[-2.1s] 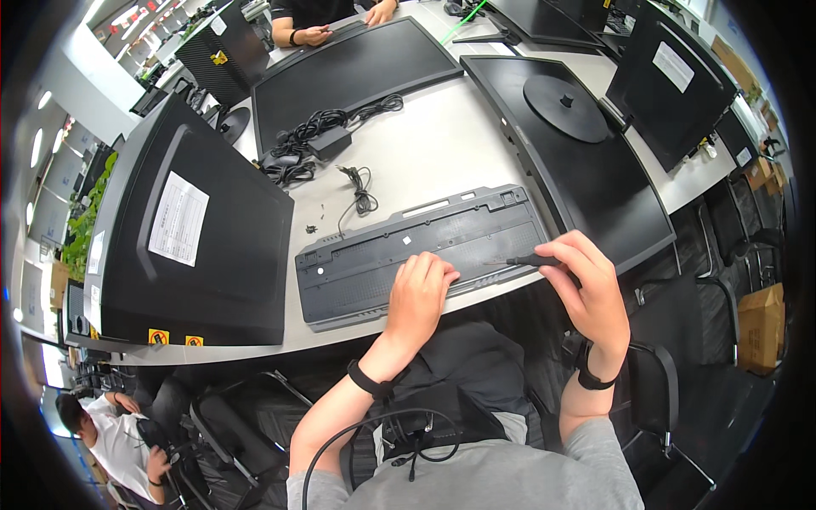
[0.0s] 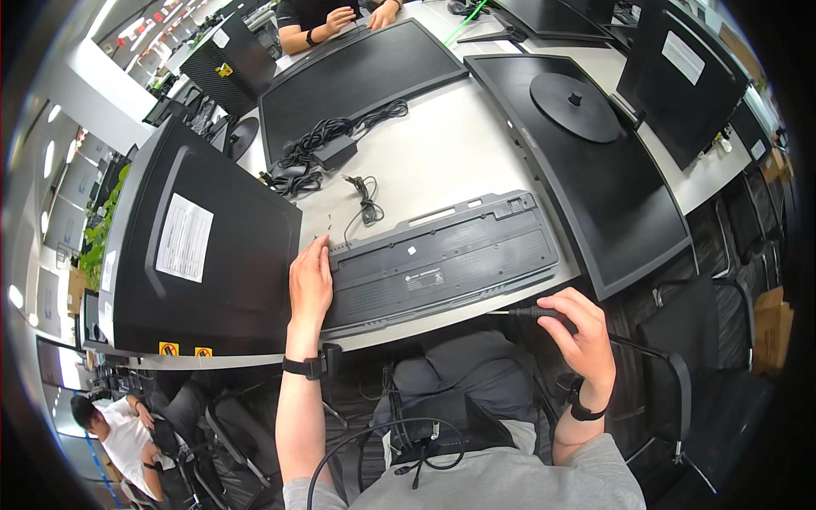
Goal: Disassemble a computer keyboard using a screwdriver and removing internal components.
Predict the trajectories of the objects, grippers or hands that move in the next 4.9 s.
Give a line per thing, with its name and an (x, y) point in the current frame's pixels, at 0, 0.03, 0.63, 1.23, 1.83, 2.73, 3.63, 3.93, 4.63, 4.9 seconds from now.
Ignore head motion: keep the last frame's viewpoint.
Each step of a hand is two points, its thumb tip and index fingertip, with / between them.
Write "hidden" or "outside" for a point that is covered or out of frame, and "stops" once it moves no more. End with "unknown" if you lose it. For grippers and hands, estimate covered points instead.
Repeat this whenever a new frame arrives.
black-handled screwdriver: (525, 312) (526, 312) (527, 309) (543, 314) (571, 312) (526, 271) (511, 265) (506, 267) (495, 261) (488, 259)
left hand: (322, 249)/(326, 239) (322, 249)/(325, 239) (315, 272)/(314, 258) (388, 325)/(380, 308) (391, 330)/(379, 317) (402, 345)/(398, 331) (499, 299)/(498, 262) (502, 289)/(501, 265) (491, 274)/(493, 259) (493, 279)/(496, 265)
right hand: (540, 322)/(542, 302) (540, 321)/(542, 301) (541, 321)/(545, 301) (547, 326)/(557, 306) (579, 322)/(590, 302) (522, 277)/(532, 264) (506, 274)/(514, 260) (502, 279)/(505, 261) (495, 271)/(499, 255) (499, 281)/(504, 269)

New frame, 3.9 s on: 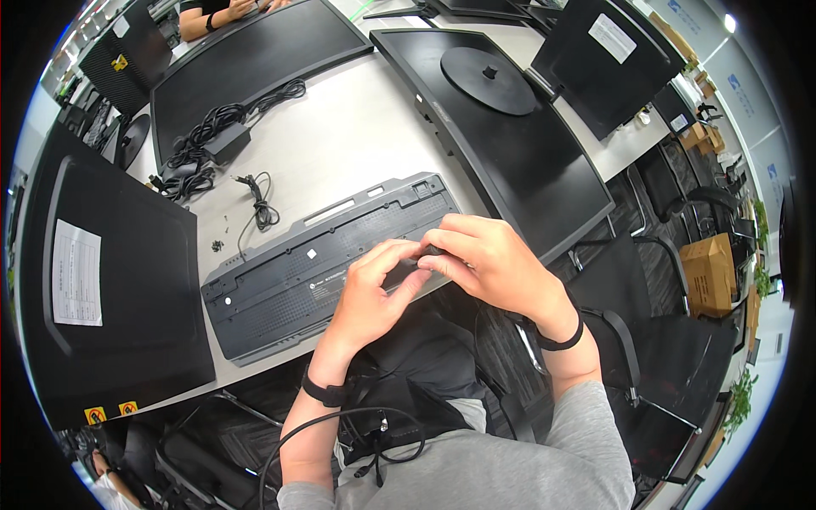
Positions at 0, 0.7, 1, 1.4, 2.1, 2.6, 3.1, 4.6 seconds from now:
black-handled screwdriver: (427, 252) (415, 247) (407, 247) (397, 247) (406, 247) (402, 248) (402, 248) (466, 289)
left hand: (425, 276)/(420, 250) (410, 261)/(411, 245) (413, 266)/(415, 251) (413, 268)/(414, 247) (418, 262)/(416, 244) (415, 265)/(414, 245) (413, 263)/(407, 247) (205, 250)/(205, 241)
right hand: (426, 267)/(427, 247) (418, 259)/(420, 241) (424, 270)/(427, 257) (423, 270)/(419, 258) (424, 255)/(418, 241) (433, 263)/(425, 250) (433, 262)/(421, 248) (497, 296)/(495, 286)

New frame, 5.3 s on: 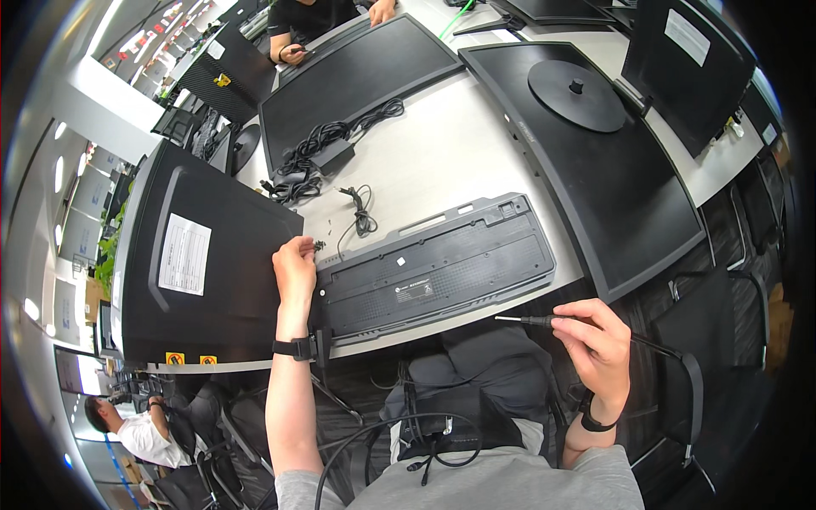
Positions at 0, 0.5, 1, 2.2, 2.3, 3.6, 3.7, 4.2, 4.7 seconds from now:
black-handled screwdriver: (533, 320) (537, 319) (558, 312) (556, 251) (557, 250) (550, 248) stops
left hand: (308, 252)/(309, 239) (305, 257)/(305, 235) (332, 277)/(331, 259) (523, 295)/(528, 258) (517, 299)/(524, 261) (542, 262)/(547, 248) stops
right hand: (556, 331)/(555, 321) (561, 329)/(559, 318) (567, 327)/(579, 306) (553, 259)/(559, 235) (553, 258)/(558, 236) (548, 257)/(551, 236) (547, 257)/(551, 239) (543, 257)/(546, 236) (549, 261)/(550, 249)

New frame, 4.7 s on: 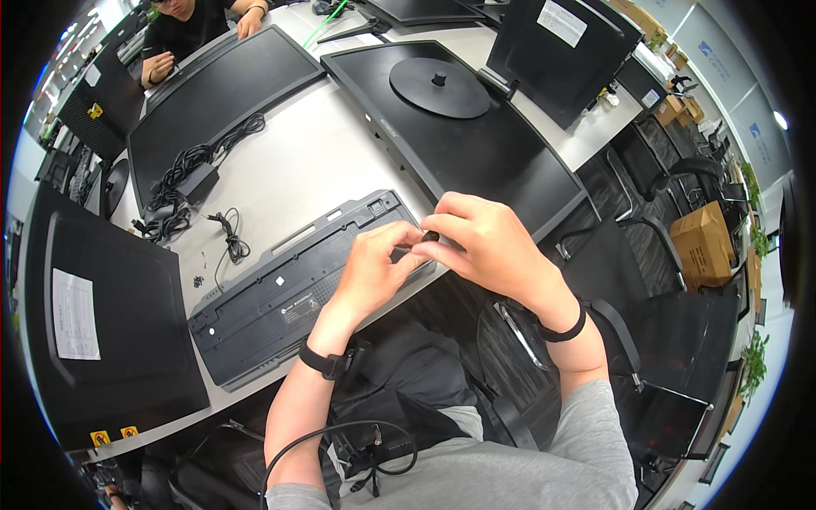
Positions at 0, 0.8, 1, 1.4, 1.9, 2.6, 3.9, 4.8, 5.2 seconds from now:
black-handled screwdriver: (428, 237) (425, 235) (413, 236) (411, 229) (405, 234) (402, 238) (451, 246) (450, 253) (444, 252)
left hand: (422, 251)/(420, 237) (421, 252)/(419, 234) (426, 253)/(425, 235) (419, 252)/(417, 238) (415, 250)/(414, 238) (417, 253)/(414, 238) (413, 256)/(408, 253) stops
right hand: (430, 248)/(428, 236) (434, 247)/(427, 234) (422, 246)/(419, 233) (426, 247)/(419, 240) (427, 247)/(419, 237) (424, 248)/(418, 239) (470, 251)/(459, 242) (443, 260)/(449, 247) (436, 255)/(445, 242)

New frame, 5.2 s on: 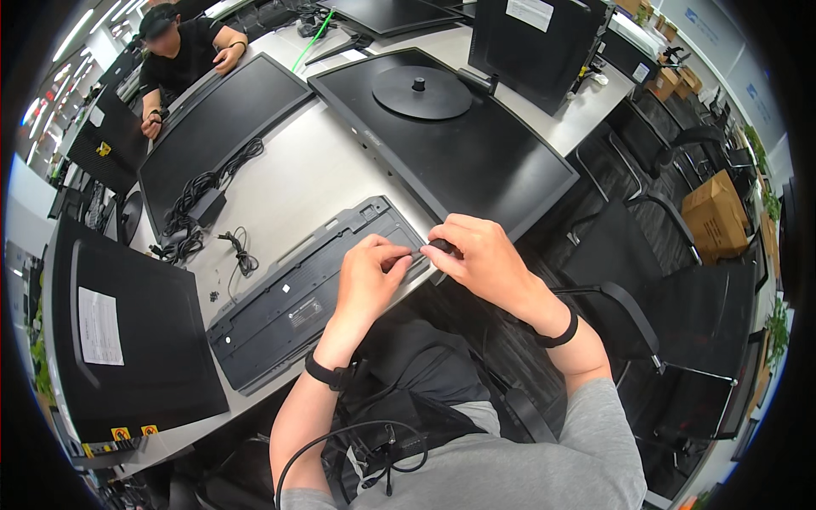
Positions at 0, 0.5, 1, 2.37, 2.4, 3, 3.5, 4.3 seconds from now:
black-handled screwdriver: (433, 247) (423, 238) (407, 240) (431, 245) (431, 247) (412, 279) (408, 288) (309, 186)
left hand: (407, 259)/(408, 250) (408, 257)/(408, 249) (407, 258)/(410, 249) (345, 257)/(338, 254) (325, 262)/(319, 258) (210, 302)/(208, 298) (210, 321)/(207, 314) (253, 365)/(228, 356)
right hand: (426, 252)/(433, 239) (413, 243)/(425, 232) (424, 244)/(412, 241) (443, 246)/(444, 234) (444, 246)/(445, 235) (425, 282)/(424, 270) (425, 289)/(424, 272) (314, 189)/(319, 178)

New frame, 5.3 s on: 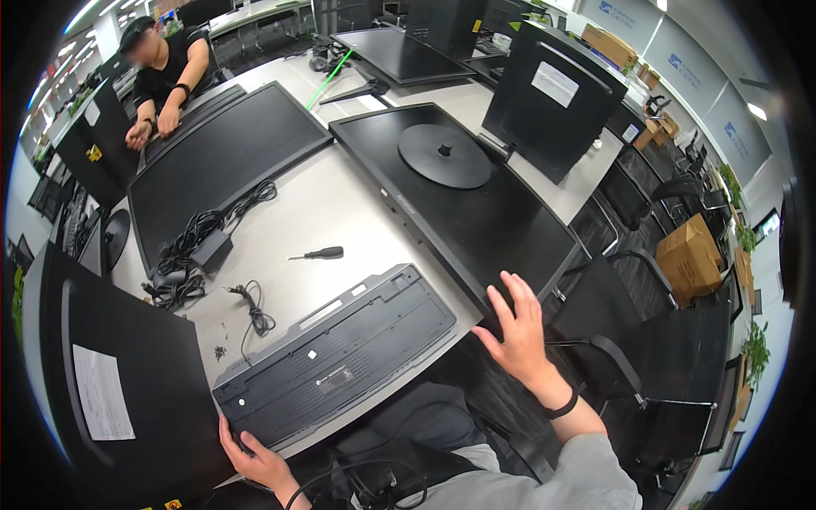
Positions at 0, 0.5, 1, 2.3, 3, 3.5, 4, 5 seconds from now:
black keyboard back cover: (337, 358) (337, 358) (352, 348) (354, 349) (329, 298) (411, 235) (460, 213) (448, 207)
black monitor with round base: (462, 204) (462, 196) (456, 185) stops
left hand: (238, 431)/(222, 417) (235, 430)/(219, 417) (267, 422)/(244, 409) (290, 425)/(238, 414) (221, 388)/(181, 362) (296, 297)/(257, 263) (371, 212)/(328, 198) (354, 215)/(312, 200)
right hand: (478, 329)/(490, 288) (493, 296)/(510, 261) (449, 325)/(467, 278) (465, 312)/(468, 275) (477, 251)/(479, 215) (536, 213)/(540, 193) (548, 226)/(555, 217) (535, 230)/(547, 221)

